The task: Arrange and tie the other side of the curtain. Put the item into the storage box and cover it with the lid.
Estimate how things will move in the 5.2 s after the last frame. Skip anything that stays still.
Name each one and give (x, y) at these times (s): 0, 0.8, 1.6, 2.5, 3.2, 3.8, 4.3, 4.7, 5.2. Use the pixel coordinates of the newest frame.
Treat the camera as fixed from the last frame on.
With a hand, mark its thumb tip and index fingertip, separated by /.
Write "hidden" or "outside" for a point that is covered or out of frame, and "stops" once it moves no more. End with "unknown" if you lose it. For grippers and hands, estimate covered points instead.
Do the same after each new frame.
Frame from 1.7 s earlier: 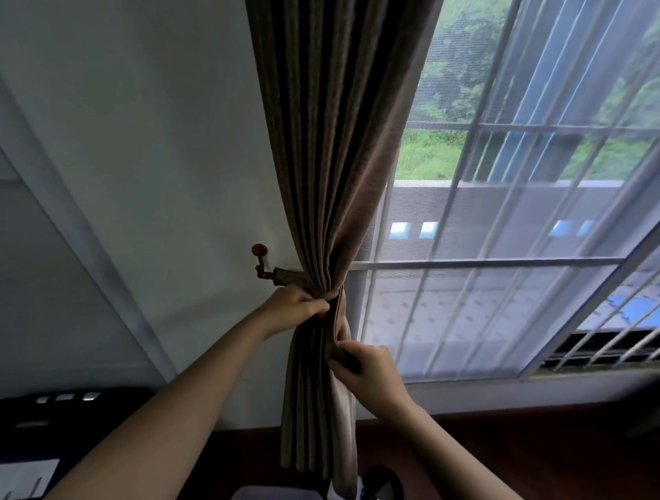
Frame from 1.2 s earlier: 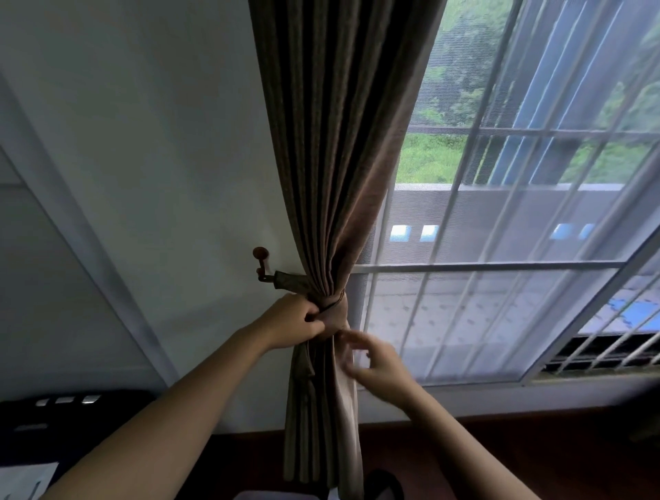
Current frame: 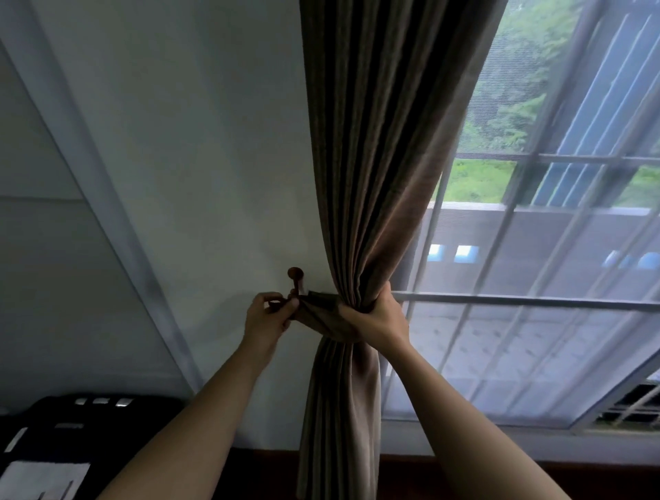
brown pleated curtain: (366, 232) (370, 240) (363, 253) (343, 270) (346, 269) outside stops
left hand: (297, 301)/(284, 296) (302, 305)/(292, 296) (299, 317)/(302, 313) (299, 381)/(301, 378) (302, 371)/(289, 381) (295, 418)/(295, 420) outside/(285, 476) outside outside
right hand: (338, 306)/(365, 285) (337, 304)/(360, 287) (353, 363)/(368, 334) (324, 381)/(335, 339) (354, 359)/(359, 357) (360, 400)/(355, 393) (364, 480)/(364, 460) outside outside

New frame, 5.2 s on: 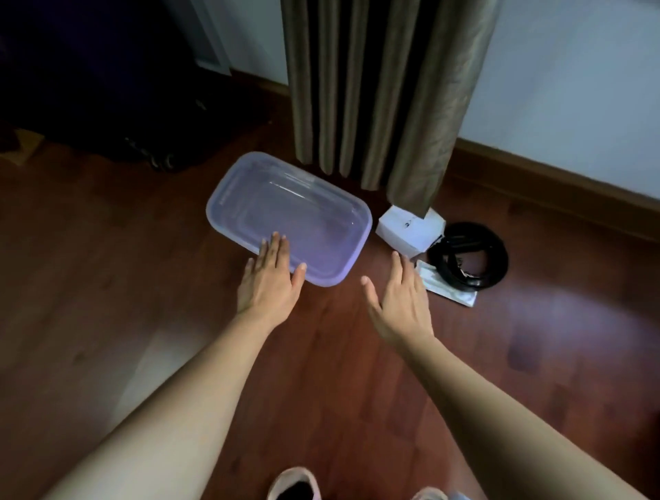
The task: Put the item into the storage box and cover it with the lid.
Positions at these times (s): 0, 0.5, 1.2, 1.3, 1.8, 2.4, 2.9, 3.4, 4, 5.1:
translucent purple storage box: (290, 223) (289, 227) (362, 334) (396, 345) (470, 369) (459, 364) (461, 367) (463, 368) (469, 363) (463, 359)
translucent purple lid: (290, 216) (289, 221) (363, 328) (397, 337) (470, 360) (458, 355) (459, 358) (460, 359) (465, 351) hidden
left hand: (299, 260)/(280, 232) (295, 240)/(281, 214) (338, 249)/(314, 256) (377, 264)/(343, 270) (456, 304)/(429, 278) (449, 301)/(423, 277) (446, 304)/(413, 278) (447, 306)/(413, 281) (464, 303)/(432, 266) (431, 296)/(422, 273)
right hand: (364, 273)/(397, 249) (331, 243)/(357, 240) (444, 342)/(447, 330) (475, 358)/(478, 352) (551, 401)/(558, 382) (546, 388)/(548, 380) (547, 386)/(556, 378) (552, 387)/(563, 378) (557, 384)/(570, 376) unknown

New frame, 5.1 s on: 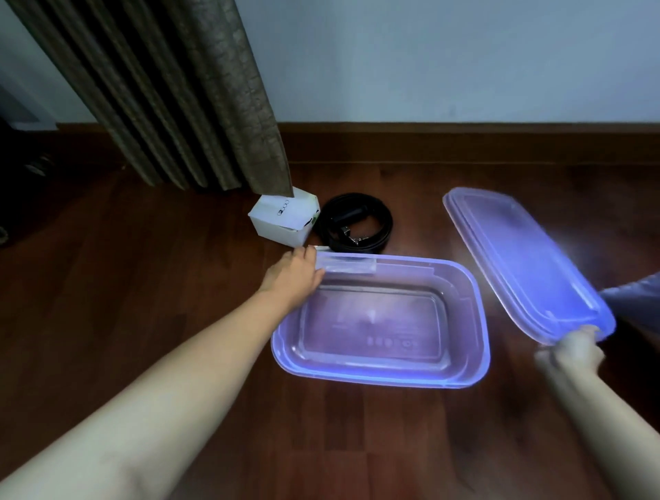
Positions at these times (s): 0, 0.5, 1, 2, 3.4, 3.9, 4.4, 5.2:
small white cardboard box: (285, 216) (285, 216) (285, 216) (285, 216) (262, 240) (299, 221) (344, 305) (329, 298)
left hand: (321, 268)/(307, 250) (321, 268)/(308, 252) (296, 265)/(302, 252) (310, 231)/(295, 214) (283, 254)/(257, 234) (311, 264)/(286, 221) (332, 335)/(353, 292) (334, 358)/(352, 312)

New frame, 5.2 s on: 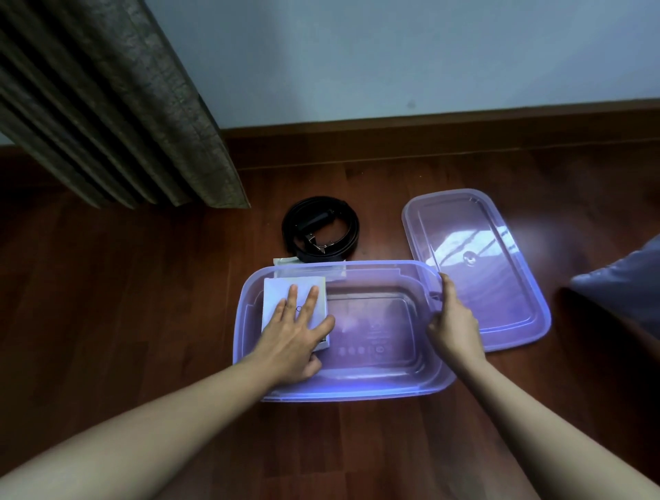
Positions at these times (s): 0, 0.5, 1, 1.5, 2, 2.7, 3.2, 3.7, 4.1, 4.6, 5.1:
coiled black belt: (321, 230) (323, 229) (321, 231) (326, 204) (389, 315) (384, 326) stops
small black cylinder: (316, 222) (316, 222) (316, 222) (316, 222) (316, 222) (316, 222) (318, 221) (395, 302) (390, 314) stops
flat white plastic packet: (309, 270) (309, 270) (309, 270) (309, 270) (309, 270) (309, 270) (309, 270) (309, 270) (309, 270) (325, 254) (397, 304)
left hand: (306, 374)/(322, 324) (306, 244)/(315, 232) (305, 254)/(316, 240) (315, 244)/(318, 224) (350, 301)/(375, 290) (356, 234)/(365, 232) (308, 230)/(302, 224) (380, 311)/(378, 303) (368, 230)/(357, 240) (308, 259)/(307, 255) (369, 284)/(385, 286)
right hand: (440, 320)/(442, 274) (441, 323)/(440, 274) (444, 323)/(442, 275) (440, 313)/(441, 272) (445, 289)/(436, 272) stops

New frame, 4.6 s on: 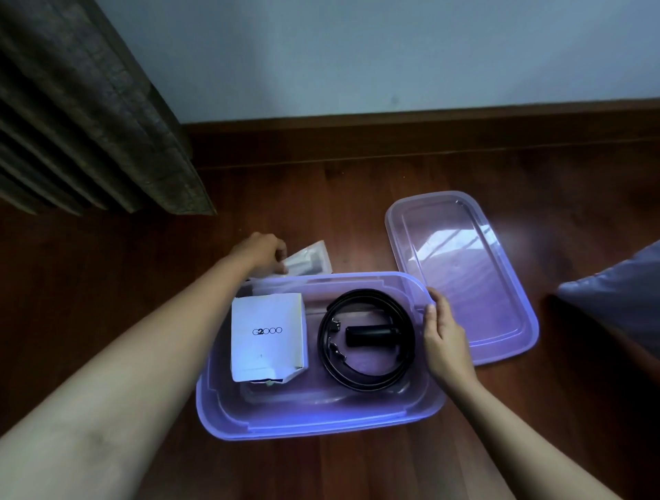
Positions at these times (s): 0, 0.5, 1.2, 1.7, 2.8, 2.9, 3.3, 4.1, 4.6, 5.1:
translucent purple lid: (462, 275) (462, 275) (462, 275) (462, 274) (357, 291) (348, 296) (329, 324) (323, 348) stops
flat white plastic packet: (302, 265) (381, 326) (364, 307) stops
left hand: (284, 268)/(283, 264) (350, 302)/(367, 303) (357, 324)/(364, 312) (352, 311)/(351, 262) (216, 199)/(241, 205) (241, 236)/(237, 222) (224, 305)/(211, 272) (217, 327)/(203, 305) (215, 276)/(221, 280) (218, 274)/(225, 281)
right hand: (430, 303)/(424, 287) (432, 303)/(423, 287) (457, 303)/(442, 296) (445, 333)/(478, 370) (474, 338)/(443, 301) (451, 324)/(432, 308) (418, 329)/(427, 311) (411, 338)/(437, 298) (410, 267)/(411, 271) (414, 264)/(407, 291)

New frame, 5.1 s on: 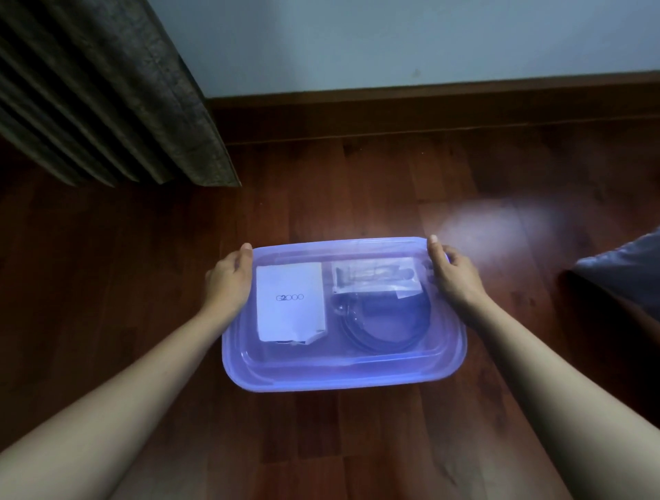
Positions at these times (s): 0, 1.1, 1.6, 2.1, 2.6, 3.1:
translucent purple storage box: (343, 319) (346, 319) (154, 297) outside outside outside
translucent purple lid: (343, 312) (344, 314) (124, 292) outside outside outside
left hand: (244, 243)/(249, 251) (226, 294)/(250, 326) unknown
right hand: (432, 236)/(423, 263) (431, 295)/(433, 302) (215, 270)/(224, 232) outside outside/(16, 213) (12, 207)/(58, 217)

